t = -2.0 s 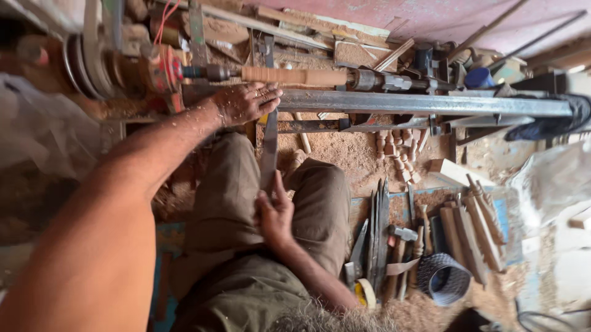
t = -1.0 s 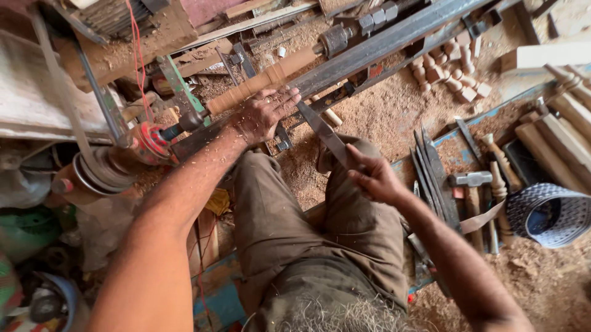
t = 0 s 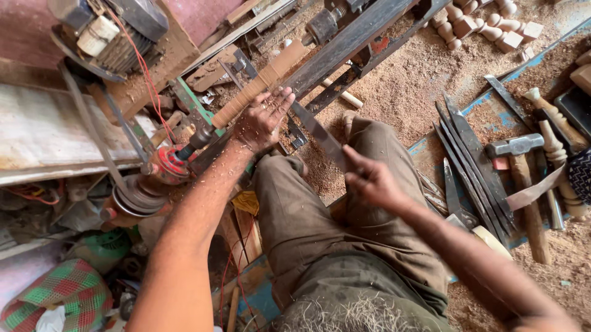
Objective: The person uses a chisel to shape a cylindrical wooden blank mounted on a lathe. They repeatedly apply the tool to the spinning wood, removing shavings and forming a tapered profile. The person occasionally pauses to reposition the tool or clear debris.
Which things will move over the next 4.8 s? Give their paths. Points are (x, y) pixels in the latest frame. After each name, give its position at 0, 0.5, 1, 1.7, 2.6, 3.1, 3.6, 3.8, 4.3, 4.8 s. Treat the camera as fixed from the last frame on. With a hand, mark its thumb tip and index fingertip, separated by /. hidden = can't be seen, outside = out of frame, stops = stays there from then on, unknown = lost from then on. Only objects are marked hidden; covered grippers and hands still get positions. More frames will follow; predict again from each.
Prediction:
long flat steel chisel: (323, 138) (313, 145) (336, 113) (303, 149) (318, 140) (338, 125) (353, 115) (360, 109) (366, 97) (333, 126)
left hand: (274, 115)/(290, 95) (277, 113)/(291, 90) (275, 110)/(289, 88) (279, 127)/(285, 92) (281, 111)/(292, 86) (298, 113)/(315, 74) (296, 116)/(316, 76) (299, 117)/(316, 75) (296, 108)/(314, 73) (297, 108)/(313, 75)
right hand: (348, 178)/(346, 147) (327, 187)/(331, 154) (380, 140)/(362, 115) (311, 190)/(319, 160) (333, 185)/(337, 154) (352, 171)/(359, 139) (381, 157)/(378, 125) (393, 147)/(387, 115) (411, 126)/(397, 100) (348, 172)/(352, 140)

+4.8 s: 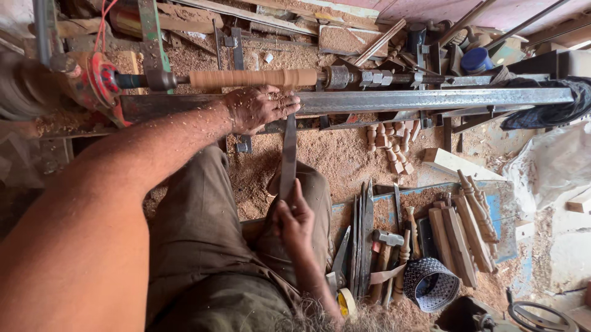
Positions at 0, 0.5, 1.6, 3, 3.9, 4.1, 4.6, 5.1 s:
long flat steel chisel: (289, 157) (301, 157) (288, 159) (308, 144) (279, 161) (290, 162) (312, 158) (329, 150)
left hand: (265, 121)/(298, 106) (266, 117)/(301, 106) (258, 113)/(285, 105) (258, 110)/(281, 98) (258, 106)/(288, 99) (272, 112)/(300, 104) (283, 107)/(307, 103) (288, 106)/(310, 100)
right hand: (280, 202)/(297, 177) (299, 203)/(312, 176) (290, 205)/(301, 180) (329, 186)/(325, 164) (271, 201)/(289, 176) (278, 200)/(296, 177) (314, 200)/(323, 175) (344, 190)/(348, 166)

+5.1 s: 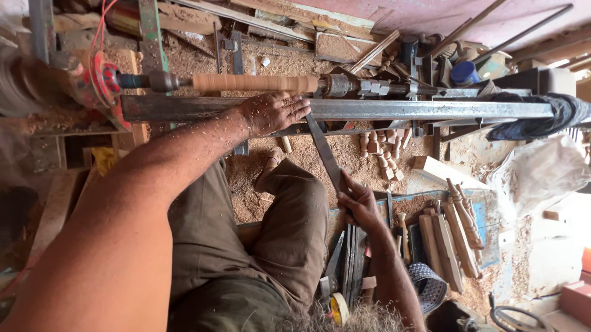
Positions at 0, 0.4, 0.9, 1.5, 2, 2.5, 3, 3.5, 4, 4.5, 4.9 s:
long flat steel chisel: (325, 155) (323, 156) (300, 162) (305, 162) (307, 162) (283, 162) (295, 166) (309, 163) (297, 164) (279, 158) (290, 162)
left hand: (287, 110)/(308, 105) (287, 107)/(310, 104) (284, 110)/(307, 107) (289, 115)/(309, 109) (283, 111)/(308, 107) (285, 111)/(306, 107) (282, 111)/(310, 113) (279, 109)/(310, 112) (270, 106)/(302, 109) (267, 110)/(300, 106) (271, 105)/(304, 104)
right hand: (339, 194)/(343, 171) (337, 197)/(341, 173) (294, 206)/(308, 184) (303, 207)/(315, 181) (308, 206)/(318, 182) (269, 202)/(288, 182) (283, 205)/(300, 184) (314, 204)/(320, 179) (292, 205)/(306, 181) (260, 199)/(282, 179) (279, 200)/(297, 176)

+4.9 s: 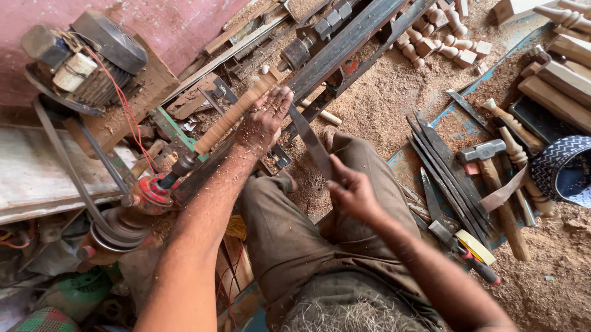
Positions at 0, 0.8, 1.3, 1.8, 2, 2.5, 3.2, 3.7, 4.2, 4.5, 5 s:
long flat steel chisel: (313, 146) (325, 128) (307, 147) (334, 124) (341, 116) (322, 134) (340, 125) (342, 119) (322, 137) (329, 147) (430, 221)
left hand: (269, 112)/(289, 90) (265, 110)/(287, 87) (274, 114)/(288, 89) (267, 110)/(292, 88) (273, 109)/(293, 87) (280, 109)/(292, 88) (278, 111)/(301, 90) (277, 109)/(301, 88) (282, 109)/(298, 87) (290, 117)/(305, 93) (286, 199)/(271, 182)
right hand: (327, 183)/(330, 152) (361, 164)/(352, 142) (317, 189)/(323, 161) (371, 155)/(360, 130) (377, 139)/(364, 116) (344, 177)/(345, 147) (373, 156)/(364, 133) (380, 146)/(370, 123) (341, 178)/(344, 150) (343, 187)/(349, 155) (441, 265)/(453, 259)

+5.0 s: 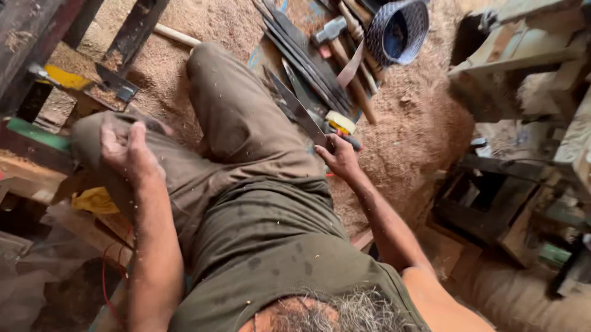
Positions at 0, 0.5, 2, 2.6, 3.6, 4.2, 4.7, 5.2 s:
long flat steel chisel: (300, 113) (287, 123) (288, 113) (122, 108) (103, 125) (101, 120) (96, 127) (95, 132)
left hand: (138, 127)/(108, 111) (166, 146)/(162, 133) (159, 125)/(148, 114) (46, 124)/(5, 85) (14, 115)/(14, 83) (11, 111)/(13, 81) (9, 112)/(13, 82) (5, 109)/(13, 78)
right hand: (316, 147)/(324, 140) (308, 155)/(316, 161) (311, 142)/(302, 137) (174, 145)/(157, 104) (148, 162)/(135, 122) (151, 156)/(134, 117) (142, 164)/(129, 124) (138, 168)/(127, 129)

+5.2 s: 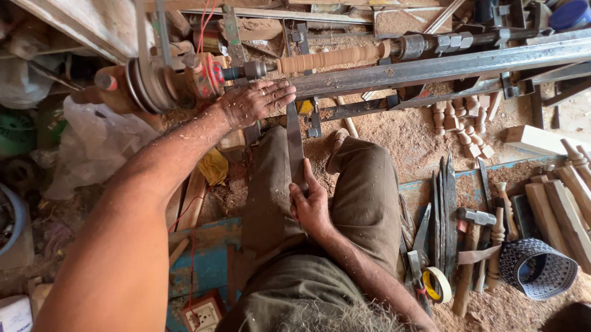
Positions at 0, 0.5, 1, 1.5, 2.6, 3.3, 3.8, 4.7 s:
long flat steel chisel: (295, 148) (304, 147) (308, 145) (314, 143) (288, 146) (287, 146) (305, 142) (284, 145)
right hand: (292, 187)/(307, 161) (305, 188)/(318, 160) (315, 186)/(323, 156) (324, 182)/(329, 153) (280, 188)/(300, 161) (279, 187)/(298, 160) (311, 185)/(321, 155) (275, 188)/(294, 160)

